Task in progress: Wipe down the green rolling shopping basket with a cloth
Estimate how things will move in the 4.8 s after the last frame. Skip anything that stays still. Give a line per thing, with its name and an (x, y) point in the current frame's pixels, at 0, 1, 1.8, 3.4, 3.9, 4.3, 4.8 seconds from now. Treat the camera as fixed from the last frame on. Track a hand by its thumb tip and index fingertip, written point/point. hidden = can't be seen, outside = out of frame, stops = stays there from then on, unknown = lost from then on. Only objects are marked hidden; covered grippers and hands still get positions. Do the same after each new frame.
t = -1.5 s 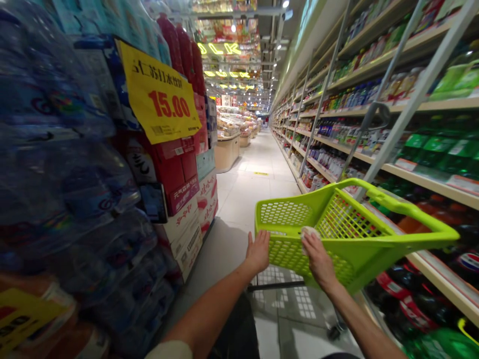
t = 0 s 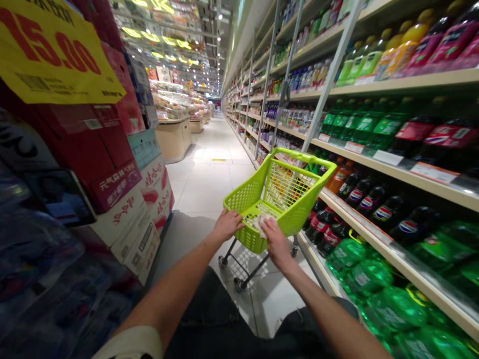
green rolling shopping basket: (274, 199) (277, 203) (274, 196) (283, 204) (290, 205) (291, 208) (278, 210)
white cloth: (264, 222) (259, 222) (280, 223) (269, 229) (280, 227) (280, 229) (281, 216)
left hand: (245, 224)/(241, 223) (244, 230)/(255, 223) (284, 228)/(285, 223) (272, 231)/(275, 230) (278, 231)/(281, 232) (281, 241)/(285, 243) (282, 231)/(287, 227)
right hand: (268, 234)/(258, 223) (265, 238)/(259, 227) (281, 231)/(287, 213) unknown

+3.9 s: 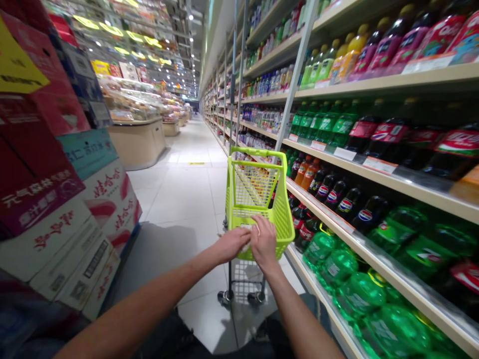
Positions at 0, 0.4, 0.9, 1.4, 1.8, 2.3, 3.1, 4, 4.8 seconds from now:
green rolling shopping basket: (257, 206) (259, 209) (247, 213) (233, 214) (228, 219) (227, 219) (229, 218) stops
white cloth: (249, 230) (248, 233) (250, 219) (234, 207) (213, 203) (216, 204) (221, 206) (256, 224) (243, 223)
left hand: (246, 235)/(250, 235) (249, 246)/(254, 247) (251, 235)/(257, 229) (229, 218)/(234, 215) (207, 210)/(213, 207) unknown
right hand: (251, 230)/(246, 225) (263, 241)/(263, 249) (281, 237)/(282, 252) (265, 237)/(263, 237) (266, 235)/(262, 234) (271, 233)/(271, 241) (278, 231)/(279, 240) (286, 229)/(284, 241) (242, 224)/(240, 211)

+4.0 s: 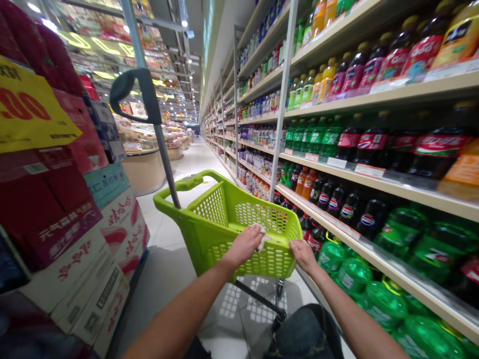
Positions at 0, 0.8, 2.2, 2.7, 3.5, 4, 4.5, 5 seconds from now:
white cloth: (260, 237) (248, 238) (254, 227) (208, 262) (254, 254) (268, 252) (288, 230) (303, 239)
left hand: (251, 238)/(257, 232) (233, 242)/(238, 222) (202, 229)/(211, 216) (170, 230)/(182, 209) (227, 251)/(238, 234) (243, 258)/(254, 242) (260, 259)/(270, 243) (267, 262)/(278, 245)
right hand: (290, 240)/(290, 253) (247, 238)/(244, 225) (255, 233)/(249, 227) (203, 265)/(198, 266) (254, 258)/(246, 256) (269, 261)/(261, 258) (289, 253)/(280, 249) (303, 257)/(294, 252)

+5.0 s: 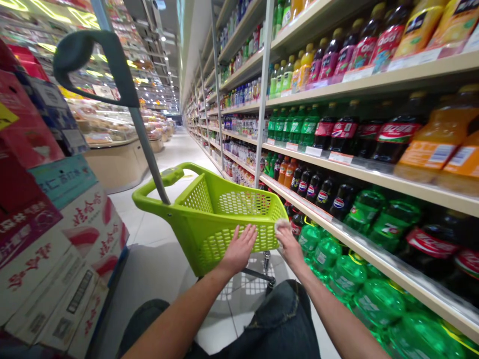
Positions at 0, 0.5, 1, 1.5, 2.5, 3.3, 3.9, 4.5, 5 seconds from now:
white cloth: (281, 226) (282, 242) (242, 234) (218, 213) (146, 201) (147, 167) (212, 215) (276, 214) (255, 213)
left hand: (247, 250)/(257, 233) (235, 247)/(245, 230) (212, 247)/(221, 227) (192, 246)/(200, 225) (135, 229)/(139, 202) (140, 224)/(154, 201) (192, 230)/(202, 215) (217, 231)/(226, 216) (182, 223)/(188, 204)
right hand: (281, 243)/(273, 239) (280, 245)/(272, 243) (245, 244)/(236, 243) (220, 237)/(212, 236) (154, 217)/(149, 218) (153, 177)/(139, 174) (221, 225)/(212, 219) (274, 221)/(267, 214) (254, 223)/(245, 215)

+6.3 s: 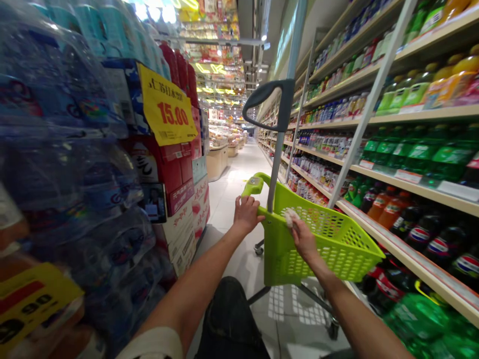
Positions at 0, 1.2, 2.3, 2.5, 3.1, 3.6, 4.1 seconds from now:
green rolling shopping basket: (307, 237) (291, 222) (279, 222) (277, 222) (285, 227) (289, 230) (292, 228)
white cloth: (290, 217) (300, 209) (293, 201) (260, 191) (304, 207) (314, 206) (298, 202)
left hand: (265, 215)/(258, 206) (290, 221)/(291, 204) (294, 212)/(301, 204) (269, 202)/(276, 198) (292, 215)/(303, 208) (300, 218)/(314, 213) (285, 210)/(297, 204)
right hand: (290, 227)/(286, 218) (311, 219)/(300, 212) unknown

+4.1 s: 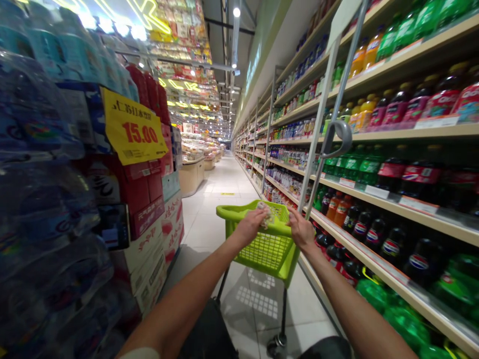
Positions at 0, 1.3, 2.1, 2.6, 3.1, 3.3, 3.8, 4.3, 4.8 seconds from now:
white cloth: (264, 212) (275, 219) (283, 221) (271, 211) (274, 213) (292, 223) (265, 213) (250, 209) (256, 212)
left hand: (254, 222)/(264, 215) (270, 227)/(275, 221) (278, 227)/(282, 224) (280, 223)/(282, 218) (279, 223)/(283, 217) (285, 228)/(290, 224) (264, 221)/(269, 217) (254, 218)/(258, 212) (249, 218)/(255, 213)
right hand: (290, 214)/(288, 207) (291, 218)/(288, 209) (304, 209)/(302, 200) unknown

